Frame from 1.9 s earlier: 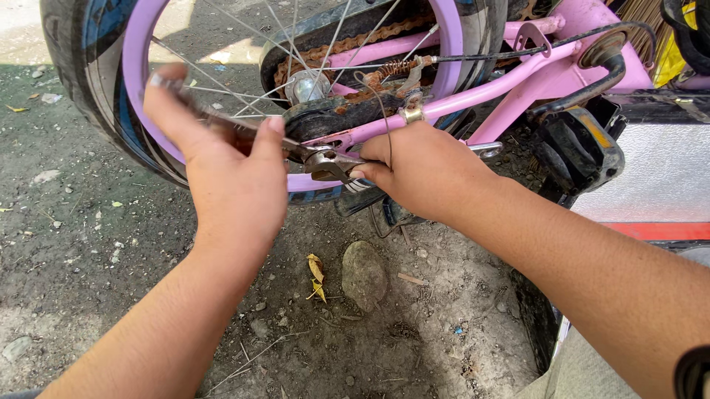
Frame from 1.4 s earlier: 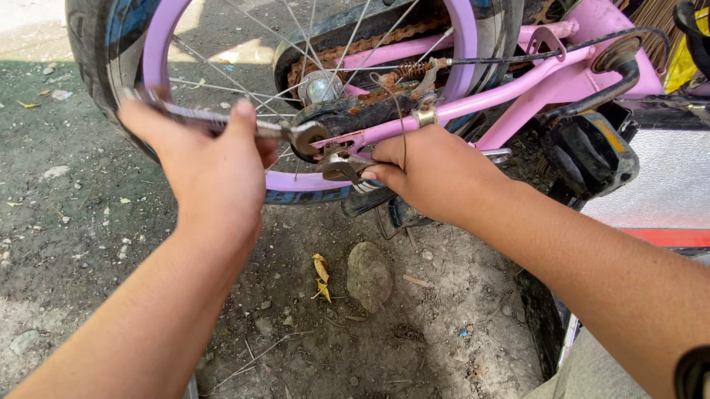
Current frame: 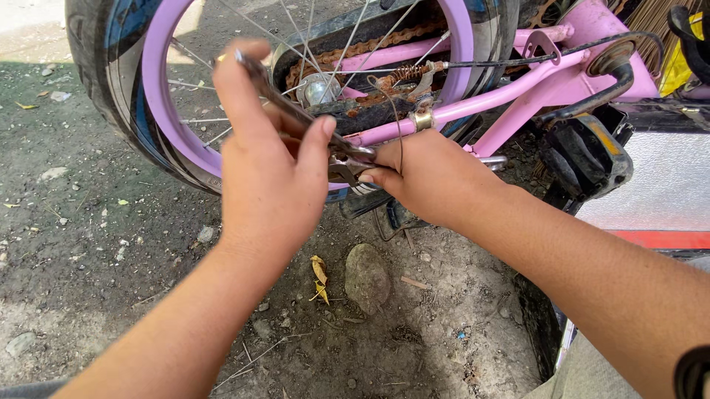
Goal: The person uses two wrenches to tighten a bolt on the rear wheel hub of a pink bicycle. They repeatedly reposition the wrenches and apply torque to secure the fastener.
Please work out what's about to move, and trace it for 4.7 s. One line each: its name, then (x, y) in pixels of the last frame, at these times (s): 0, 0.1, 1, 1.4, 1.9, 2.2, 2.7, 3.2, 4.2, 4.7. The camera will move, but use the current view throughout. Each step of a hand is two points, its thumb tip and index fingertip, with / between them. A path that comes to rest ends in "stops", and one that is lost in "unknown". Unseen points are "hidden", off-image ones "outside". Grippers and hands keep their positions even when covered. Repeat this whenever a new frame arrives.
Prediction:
open-end steel wrench: (300, 116) (286, 138) (264, 160) (223, 123) (253, 140) (280, 193) (269, 116) (299, 198) (284, 198) (274, 118)
left hand: (319, 130)/(258, 60) (306, 139)/(245, 95) (260, 156)/(209, 138) (233, 118)/(147, 84) (270, 135)/(202, 92) (277, 175)/(286, 177) (291, 108)/(235, 48) (293, 182)/(305, 185) (286, 177)/(296, 179) (296, 115)/(232, 54)

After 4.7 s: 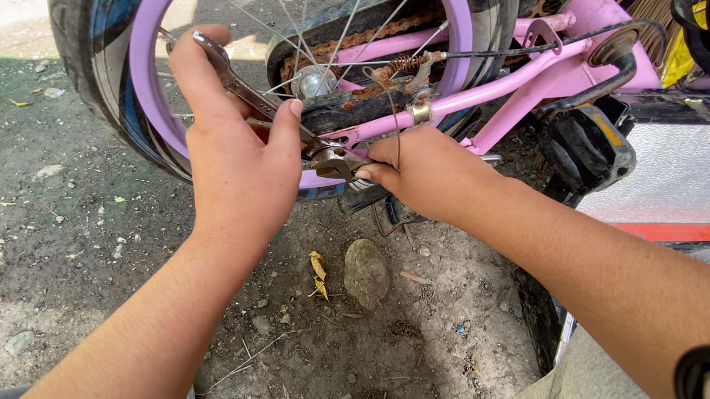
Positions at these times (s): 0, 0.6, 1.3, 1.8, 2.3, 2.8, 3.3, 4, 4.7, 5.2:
open-end steel wrench: (266, 107) (291, 189) (259, 163) (225, 128) (271, 179) (211, 121) (288, 191) (246, 120) (231, 132) (272, 176)
chrome adjustable wrench: (406, 161) (407, 165) (409, 153) (420, 152) (408, 162) (413, 160) (410, 169) (412, 175) stops
left hand: (289, 106)/(220, 40) (283, 169)/(291, 173) (267, 155)/(239, 155) (252, 121)/(174, 80) (269, 168)/(281, 173) (235, 115)/(147, 72) (279, 179)/(291, 180) (270, 115)/(206, 79) (246, 120)/(181, 92) (261, 167)/(242, 172)
right hand: (365, 176)/(373, 167) (364, 177)/(378, 171) (365, 173)/(380, 166) (370, 178)/(378, 170) (364, 180)/(374, 175) (369, 181)/(378, 176) (365, 183)/(374, 177) (366, 190)/(373, 183) (367, 192)/(372, 183) (368, 191)/(377, 185)

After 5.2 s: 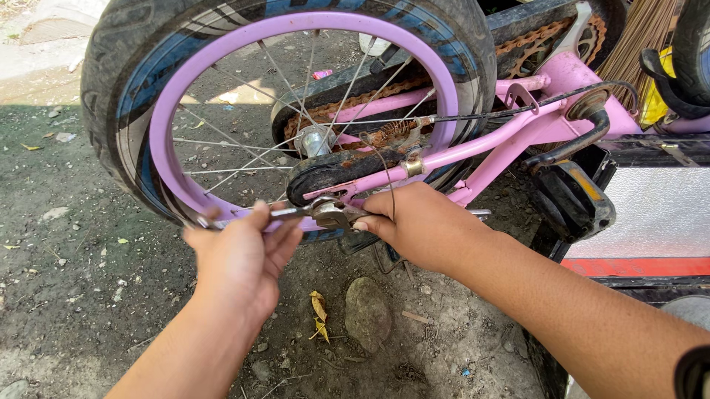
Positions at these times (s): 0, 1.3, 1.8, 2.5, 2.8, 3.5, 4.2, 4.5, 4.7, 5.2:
open-end steel wrench: (270, 216) (271, 220) (256, 164) (219, 190) (247, 181) (232, 175) (279, 215) (246, 162) (260, 172) (277, 207)
chrome adjustable wrench: (401, 214) (398, 215) (403, 199) (400, 195) (396, 197) (402, 194) (390, 189) stops
left hand: (260, 210)/(242, 213) (260, 212)/(263, 218) (278, 161)/(213, 114) (228, 175)/(175, 156) (268, 172)/(210, 133) (249, 170)/(184, 130) (266, 208)/(283, 208) (246, 157)/(163, 107) (274, 162)/(205, 117) (264, 199)/(276, 203)
right hand: (360, 229)/(369, 222) (356, 230)/(368, 225) (356, 220)/(369, 216) (356, 219)/(364, 208) (352, 218)/(368, 212) (355, 216)/(371, 206) (355, 208)/(372, 202) (354, 209)/(368, 200) (358, 209)/(375, 205) (357, 210)/(375, 209)

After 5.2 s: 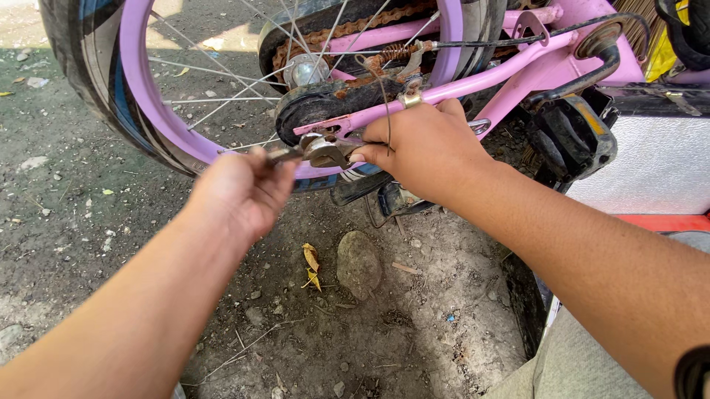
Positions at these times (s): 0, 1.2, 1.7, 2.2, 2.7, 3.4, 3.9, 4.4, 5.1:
open-end steel wrench: (275, 157) (258, 176) (228, 203) (274, 225) (229, 261) (259, 268) (289, 221) (275, 208) (281, 217)
chrome adjustable wrench: (399, 140) (411, 161) (402, 165) (336, 244) (286, 271) (273, 277) (328, 229) (318, 230) (315, 222)
black bicycle pedal with crank: (571, 135) (571, 135) (571, 135) (571, 135) (546, 135) (667, 55) (526, 159) (563, 102) (598, 153)
bicycle rear wheel with purple rim: (288, 38) (288, 38) (288, 38) (288, 38) (288, 38) (309, 38) (277, 71) (301, 60) (275, 64)
left hand: (261, 148)/(273, 154) (241, 150)/(250, 155) (270, 159)/(285, 172) (314, 190)/(310, 197) (259, 210)/(270, 216) (265, 192)/(267, 211) (286, 154)/(298, 154) (294, 148)/(299, 156) (284, 154)/(289, 152)
right hand: (360, 158)/(378, 159) (373, 186)/(377, 179) (372, 168)/(377, 164) (392, 164)/(383, 165) (561, 105)/(543, 119) (698, 37)/(674, 44) (523, 168)/(539, 152) (589, 70)/(562, 85) (606, 133)/(611, 149)

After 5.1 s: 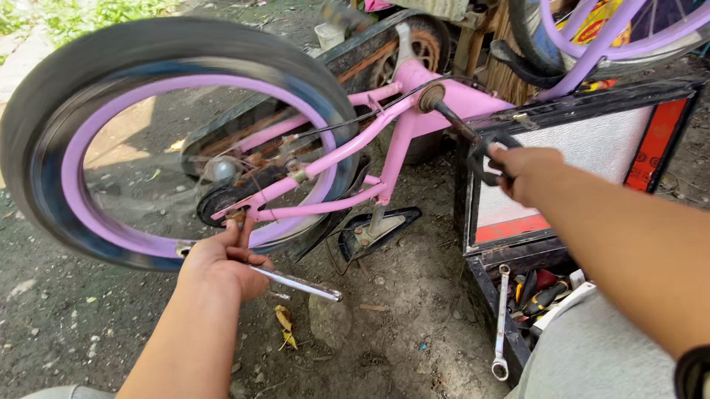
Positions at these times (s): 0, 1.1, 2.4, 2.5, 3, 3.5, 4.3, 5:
open-end steel wrench: (235, 275) (230, 278) (229, 273) (229, 273) (230, 272) (230, 271) (223, 298) (268, 298)
chrome adjustable wrench: (266, 273) (262, 272) (261, 271) (260, 272) (264, 278) (262, 281) (233, 298) (283, 307)
black bicycle pedal with crank: (495, 161) (519, 130) (414, 174) (413, 175) (426, 174) (430, 195) (488, 97) (488, 97)
bicycle rear wheel with purple rim: (197, 162) (195, 161) (201, 159) (202, 159) (198, 159) (191, 164) (180, 158) (180, 158)
left hand: (229, 222)/(233, 220) (221, 224)/(228, 222) (223, 221)/(230, 220) (223, 221)/(230, 220) (228, 223)/(232, 223) (231, 223)/(236, 222) (194, 260)/(207, 252) (254, 261)/(276, 253)
right hand: (493, 145)/(502, 156) (506, 130)/(520, 144) (402, 193)/(427, 189) (401, 193)/(428, 190) (401, 179)/(429, 184) (401, 175)/(426, 178) (330, 179)/(332, 175) (263, 273)/(263, 280)

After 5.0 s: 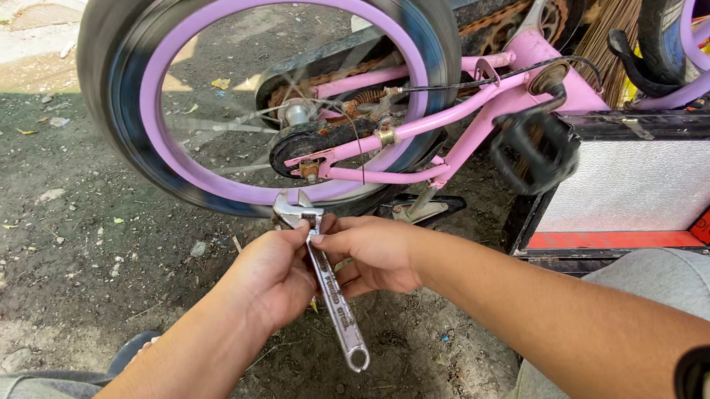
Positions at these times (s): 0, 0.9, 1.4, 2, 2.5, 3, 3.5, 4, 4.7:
open-end steel wrench: (311, 266) (237, 192) (194, 258) (237, 212) (215, 163) (230, 153) (260, 184) (225, 150) (283, 202)
chrome adjustable wrench: (326, 279) (403, 178) (400, 157) (399, 154) (397, 149) (389, 148) (385, 152) (390, 146) (385, 150)
left hand: (303, 225)/(326, 222) (254, 177)/(249, 182) (247, 206)/(252, 224) (272, 195)/(265, 208) (267, 172)/(271, 177) (266, 168)/(268, 181) (287, 187)/(284, 186) (267, 162)/(274, 159) (311, 194)/(309, 199)
right hand: (315, 240)/(310, 247) (368, 183)/(377, 181) (367, 171)/(377, 164) (365, 169)/(381, 157) (371, 163)/(372, 155) (363, 165)/(372, 159) (364, 165)/(370, 158) (369, 162)/(373, 154) (371, 161)/(376, 152)

